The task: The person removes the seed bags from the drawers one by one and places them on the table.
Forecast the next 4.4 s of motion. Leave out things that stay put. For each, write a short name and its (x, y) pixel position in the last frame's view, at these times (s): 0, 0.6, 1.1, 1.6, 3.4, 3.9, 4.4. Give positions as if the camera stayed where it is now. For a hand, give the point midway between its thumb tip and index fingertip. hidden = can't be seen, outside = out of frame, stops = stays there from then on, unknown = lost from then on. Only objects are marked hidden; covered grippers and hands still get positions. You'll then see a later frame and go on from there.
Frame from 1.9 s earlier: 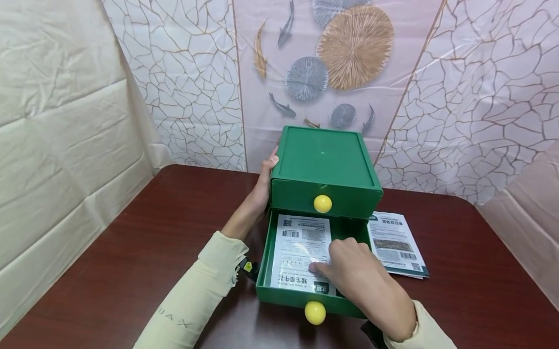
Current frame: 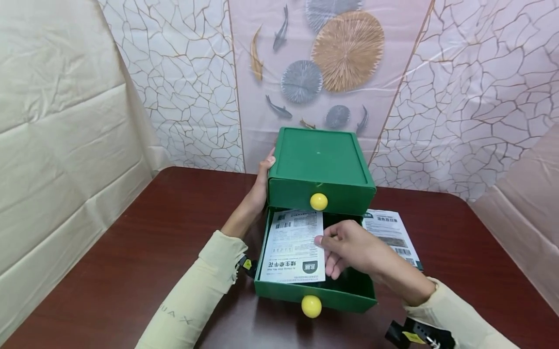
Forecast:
petunia seed packet with white printed back: (294, 245) (303, 238) (314, 242) (328, 256) hidden (425, 252) (414, 241)
right hand: (320, 247) (330, 237) (341, 243) (355, 256) unknown

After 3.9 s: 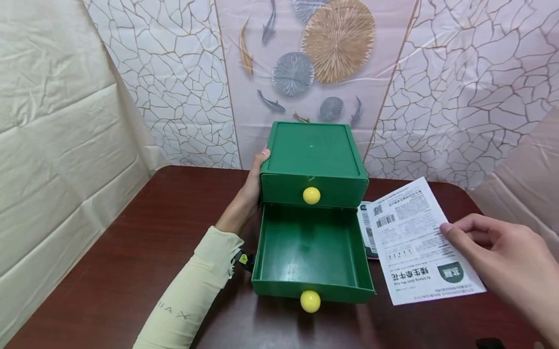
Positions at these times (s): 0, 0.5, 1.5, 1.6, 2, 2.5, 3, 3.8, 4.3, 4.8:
petunia seed packet with white printed back: (419, 242) (409, 232) (374, 215) (373, 217) (374, 219) (377, 230) (381, 236) (384, 235) (390, 230) (388, 228)
right hand: (445, 235) (426, 223) (382, 225) (377, 227) (373, 228) (377, 237) (393, 238) (402, 242) (415, 235) (413, 230)

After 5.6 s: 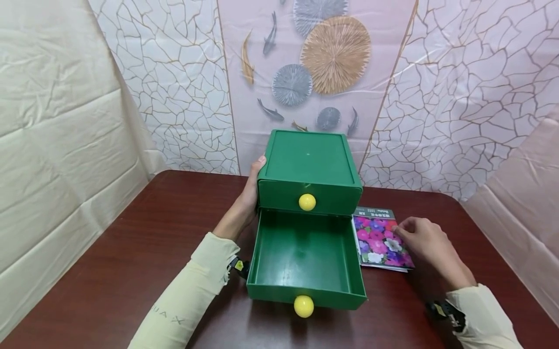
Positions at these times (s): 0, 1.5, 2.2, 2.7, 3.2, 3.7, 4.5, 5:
green plastic drawer with yellow knob: (306, 265) (306, 265) (309, 266) (309, 265) (308, 265) (307, 257) (307, 245) (307, 240)
right hand: (401, 231) (337, 254) (301, 320) (297, 333) (296, 330) (292, 317) (305, 283) (307, 275)

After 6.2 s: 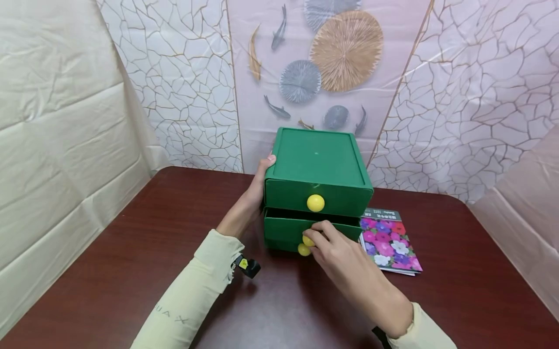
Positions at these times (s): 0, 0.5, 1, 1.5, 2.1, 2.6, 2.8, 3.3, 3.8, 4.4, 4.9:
right hand: (313, 243) (312, 236) (308, 235) (311, 233) (306, 244) (310, 250) (310, 251) (312, 253) (309, 252) (312, 252) (311, 263)

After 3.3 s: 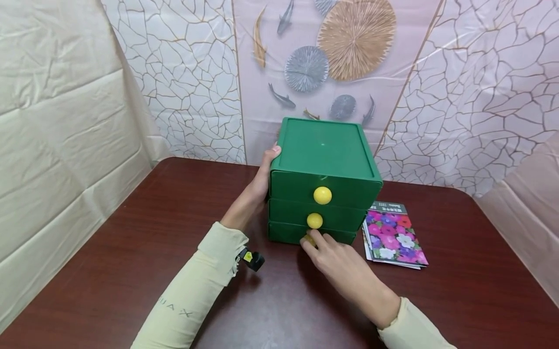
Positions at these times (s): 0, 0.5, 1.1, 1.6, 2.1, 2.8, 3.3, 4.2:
green plastic drawer with yellow knob: (312, 235) (311, 234) (312, 236) (312, 242) (313, 247) (313, 254) (314, 261) (313, 267)
right hand: (317, 245) (314, 244) (317, 245) (316, 255) (315, 269) (311, 285) (308, 303) (305, 325)

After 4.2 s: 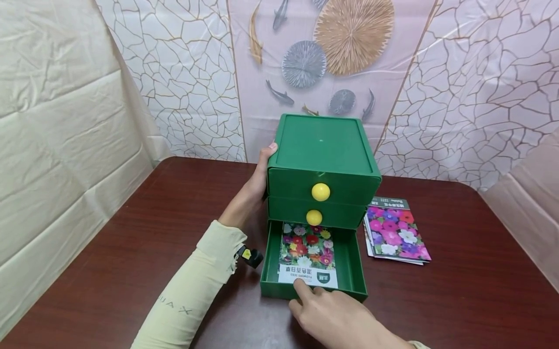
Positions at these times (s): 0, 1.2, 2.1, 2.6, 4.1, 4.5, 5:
right hand: (305, 322) (324, 261) (326, 262) (324, 263) (331, 246) (333, 243) (334, 239)

